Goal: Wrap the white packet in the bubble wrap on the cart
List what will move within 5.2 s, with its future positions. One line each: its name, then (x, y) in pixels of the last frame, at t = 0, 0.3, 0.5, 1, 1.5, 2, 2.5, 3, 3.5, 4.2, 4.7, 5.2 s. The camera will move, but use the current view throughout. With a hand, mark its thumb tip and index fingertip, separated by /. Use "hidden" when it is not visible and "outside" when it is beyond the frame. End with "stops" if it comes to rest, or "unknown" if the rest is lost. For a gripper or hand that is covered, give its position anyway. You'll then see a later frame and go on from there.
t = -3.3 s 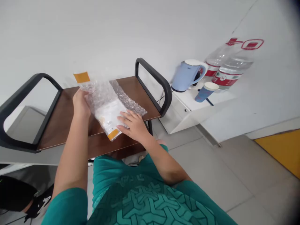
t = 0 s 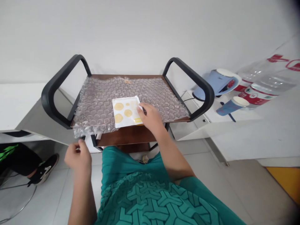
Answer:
white packet with yellow dots: (127, 112) (128, 111) (129, 107) (95, 103) (91, 113) (104, 100) (126, 102) (130, 101) (155, 98) (129, 114) (127, 119) (130, 111)
bubble wrap sheet: (129, 103) (129, 103) (129, 103) (129, 103) (131, 101) (139, 98) (148, 98) (152, 96) (160, 92) (133, 105) (136, 110) (139, 104)
left hand: (80, 140)/(82, 145) (106, 139)/(99, 128) (108, 131)/(103, 119) (93, 136)/(81, 127) (83, 125)/(79, 130) (102, 115)/(101, 119) (134, 117)/(134, 117) (130, 110)/(119, 97) (157, 111)/(163, 105) (114, 88)/(116, 92) (114, 116)/(116, 113) (126, 101)/(126, 92)
right hand: (138, 109)/(137, 106) (127, 125)/(127, 116) (132, 120)/(128, 114) (95, 116)/(97, 115) (96, 127)/(93, 126) (129, 116)/(122, 116) (138, 112)/(134, 108) (140, 111)/(136, 113) (177, 107)/(166, 108) (130, 127)/(132, 120) (128, 135)/(131, 124) (128, 127)/(129, 112)

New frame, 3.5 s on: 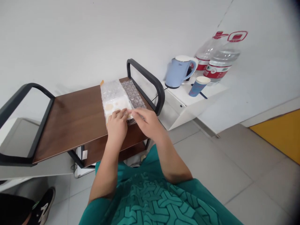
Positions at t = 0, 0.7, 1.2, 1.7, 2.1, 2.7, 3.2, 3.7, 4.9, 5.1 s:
white packet with yellow dots: (118, 108) (94, 133) (97, 137) (95, 129) (105, 122) (80, 118) (83, 126) (82, 124) (60, 136) (60, 136)
bubble wrap sheet: (122, 100) (100, 121) (103, 126) (102, 120) (108, 110) (96, 114) (88, 116) (92, 117) (103, 114) (104, 112)
left hand: (125, 119)/(130, 111) (76, 110)/(81, 113) (78, 141)/(83, 135) (78, 125)/(78, 115) (113, 138)/(111, 122) (74, 136)/(52, 135) (64, 148)/(52, 140) (79, 147)/(71, 141) (51, 153)/(47, 155) (49, 151)/(47, 154)
right hand: (131, 114)/(125, 117) (98, 146)/(99, 137) (102, 152)/(105, 139) (101, 144)/(98, 129) (105, 135)/(104, 114) (129, 106)/(126, 105) (111, 118)/(116, 111) (88, 133)/(86, 134) (65, 152)/(69, 151) (69, 150)/(71, 151)

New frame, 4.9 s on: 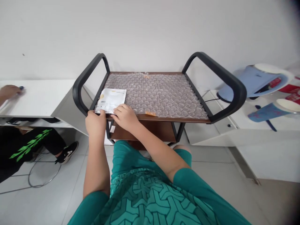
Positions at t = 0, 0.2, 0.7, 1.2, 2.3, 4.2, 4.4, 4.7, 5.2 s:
white packet with yellow dots: (112, 101) (113, 101) (112, 96) (143, 94) (148, 92) (151, 102) (154, 101) (153, 88) (130, 102)
bubble wrap sheet: (150, 95) (152, 94) (156, 92) (164, 91) (170, 90) (165, 86) (167, 88) (169, 90) (154, 95)
left hand: (102, 111)/(97, 111) (101, 109)/(99, 111) (106, 104)/(91, 97) (146, 105)/(151, 101) (152, 104)/(139, 85) (139, 73)/(126, 53) (154, 104)/(153, 87) (154, 100)/(152, 94) (109, 109)/(114, 113)
right hand: (112, 115)/(113, 115) (115, 115)/(115, 116) (118, 114)/(115, 114) (166, 103)/(161, 101) (154, 109)/(150, 108) (159, 109)/(156, 108) (163, 106)/(167, 95) (186, 98)/(179, 88) (179, 99)/(179, 96)

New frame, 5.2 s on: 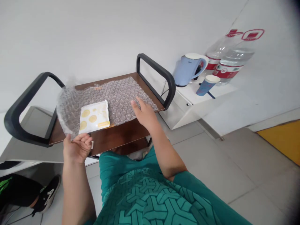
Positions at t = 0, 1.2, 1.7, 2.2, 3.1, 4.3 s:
white packet with yellow dots: (94, 117) (102, 112) (73, 127) (71, 125) (103, 115) (127, 101)
bubble wrap sheet: (108, 105) (77, 119) (77, 119) (92, 113) (112, 105) (132, 92)
left hand: (70, 133)/(80, 133) (96, 138)/(95, 132) (68, 154)/(64, 150) unknown
right hand: (131, 102)/(135, 98) (107, 117)/(106, 117) (81, 132)/(77, 131) (78, 142)/(79, 133) (99, 146)/(95, 143) (127, 152)/(122, 155)

